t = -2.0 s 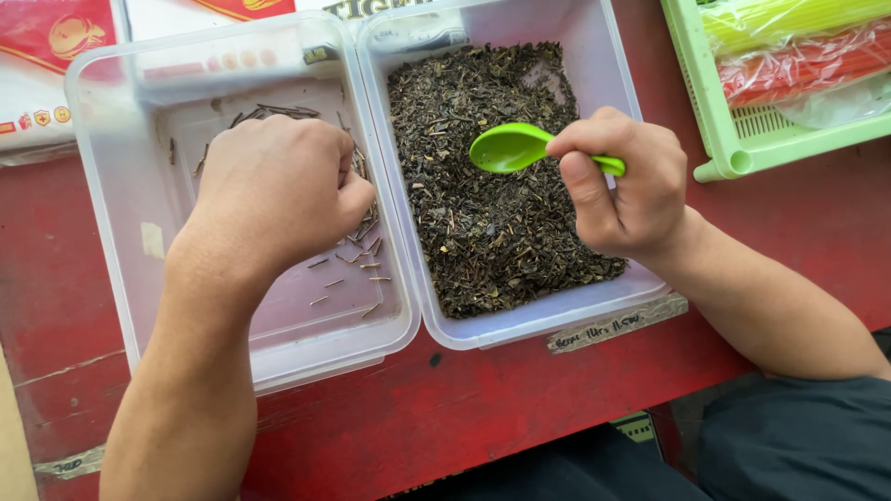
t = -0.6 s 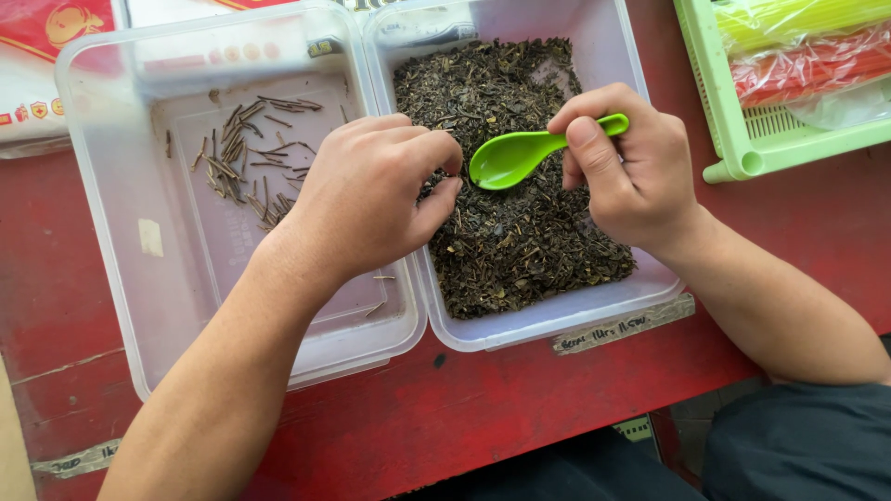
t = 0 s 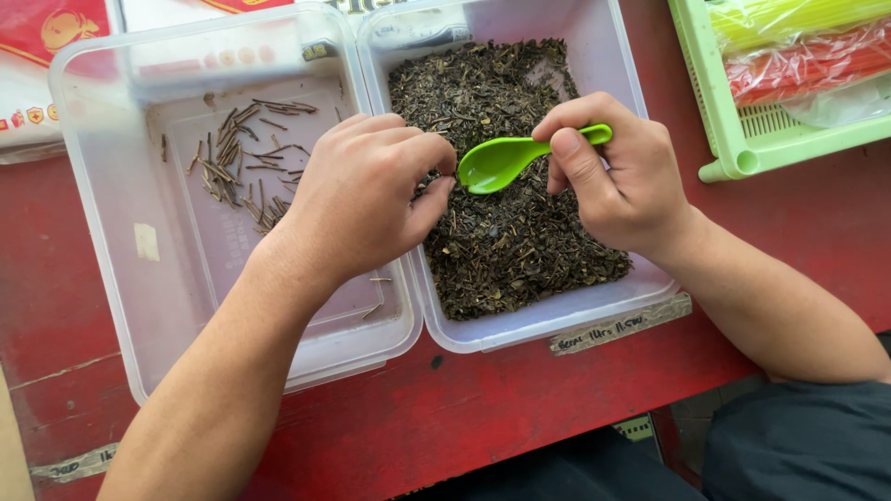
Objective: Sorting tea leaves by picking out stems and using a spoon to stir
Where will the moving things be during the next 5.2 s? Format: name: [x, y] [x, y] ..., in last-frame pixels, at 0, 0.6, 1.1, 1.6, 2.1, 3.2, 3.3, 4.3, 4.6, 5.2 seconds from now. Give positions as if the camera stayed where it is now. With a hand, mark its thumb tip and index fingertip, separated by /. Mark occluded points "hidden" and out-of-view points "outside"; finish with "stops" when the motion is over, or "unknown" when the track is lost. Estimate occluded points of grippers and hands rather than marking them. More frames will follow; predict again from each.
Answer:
green plastic spoon: [517, 156] [519, 160] [525, 153] [535, 139] [561, 135] [539, 145] [539, 145] [536, 76] [511, 97] [558, 102]
left hand: [445, 182]/[439, 176] [444, 183]/[438, 177] [468, 190]/[439, 181] [455, 184]/[441, 186] [448, 179]/[442, 176] [333, 198]/[314, 220] [331, 196]/[317, 220] [436, 132]/[427, 113] [403, 133]/[413, 107] [419, 128]/[431, 103]
right hand: [557, 131]/[541, 134] [565, 117]/[547, 131] [583, 113]/[561, 124] [599, 105]/[578, 114] [629, 155]/[604, 139] [584, 134]/[563, 133] [583, 135]/[562, 134] [592, 111]/[562, 75] [562, 123]/[535, 98] [578, 115]/[572, 104]

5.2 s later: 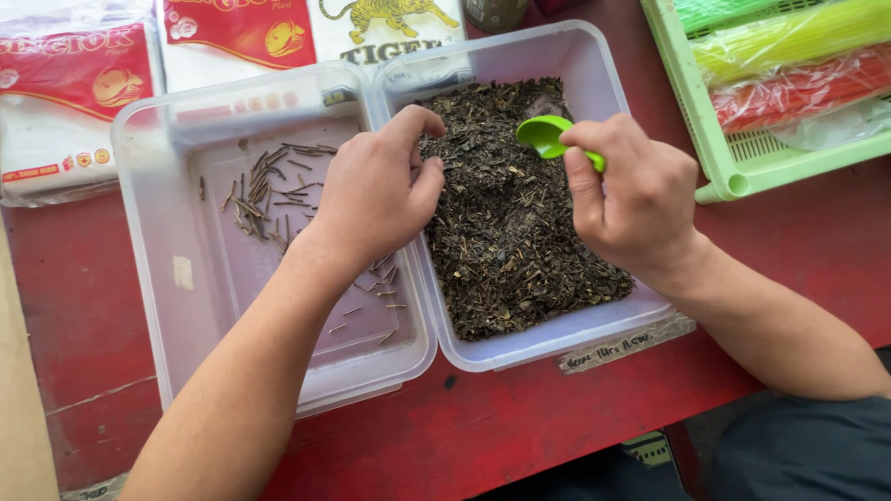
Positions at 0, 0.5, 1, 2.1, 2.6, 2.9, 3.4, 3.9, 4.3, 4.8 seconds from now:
green plastic spoon: [555, 138] [578, 123] [559, 189] [575, 208] [557, 123] [560, 158] [545, 188] [576, 165] [564, 174] [542, 163]
left hand: [429, 163]/[439, 140] [427, 165]/[437, 142] [435, 162]/[435, 138] [437, 160]/[438, 141] [434, 159]/[437, 141] [434, 159]/[438, 142] [436, 160]/[437, 141] [436, 164]/[437, 143] [438, 165]/[438, 143] [474, 160]/[437, 201]
right hand: [574, 149]/[568, 139] [594, 124]/[590, 116] [553, 151]/[559, 181] [566, 167]/[572, 178] [566, 87]/[572, 100] [583, 120]/[581, 133] [574, 144]/[565, 157] [596, 103]/[599, 121] [586, 104]/[579, 135] [585, 97]/[577, 125]

